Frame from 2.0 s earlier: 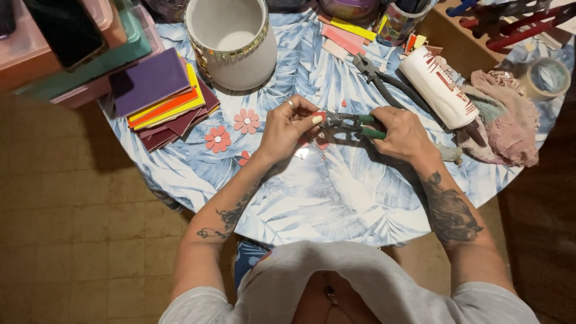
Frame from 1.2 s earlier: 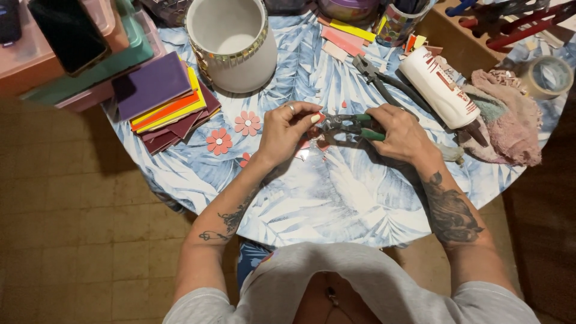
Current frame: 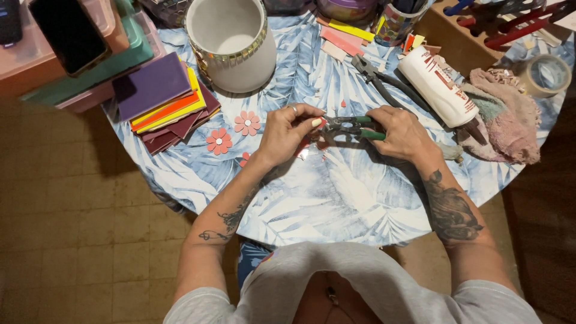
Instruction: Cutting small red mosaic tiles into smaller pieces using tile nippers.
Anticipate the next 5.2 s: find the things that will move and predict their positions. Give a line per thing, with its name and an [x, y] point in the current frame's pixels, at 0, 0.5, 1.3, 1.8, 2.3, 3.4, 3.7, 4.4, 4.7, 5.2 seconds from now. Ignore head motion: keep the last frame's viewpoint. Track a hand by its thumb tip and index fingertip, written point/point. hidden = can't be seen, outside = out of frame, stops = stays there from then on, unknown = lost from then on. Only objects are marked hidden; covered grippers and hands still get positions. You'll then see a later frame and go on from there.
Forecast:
left hand: [320, 123]/[322, 114] [320, 126]/[324, 117] [319, 124]/[322, 118] [318, 124]/[321, 119] [318, 117]/[316, 125] [317, 124]/[311, 131] [318, 125]/[314, 134] [321, 123]/[317, 131] [323, 125]/[319, 132] [317, 122]/[314, 129]
right hand: [363, 131]/[365, 118] [365, 133]/[367, 127] [365, 133]/[363, 119] [363, 134]/[364, 122] [367, 134]/[369, 127] [364, 137]/[362, 120] [363, 136]/[362, 123] [364, 134]/[369, 128] [364, 133]/[373, 130] [363, 134]/[365, 120]

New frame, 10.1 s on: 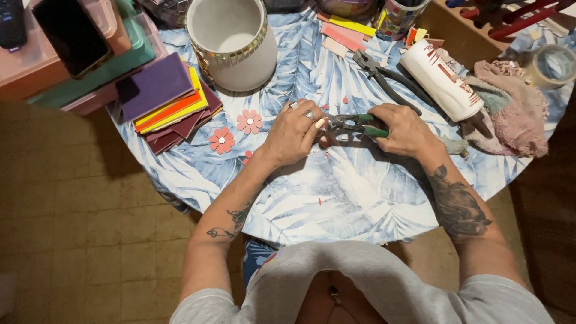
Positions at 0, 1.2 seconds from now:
left hand: [322, 122]/[319, 125] [314, 111]/[314, 123]

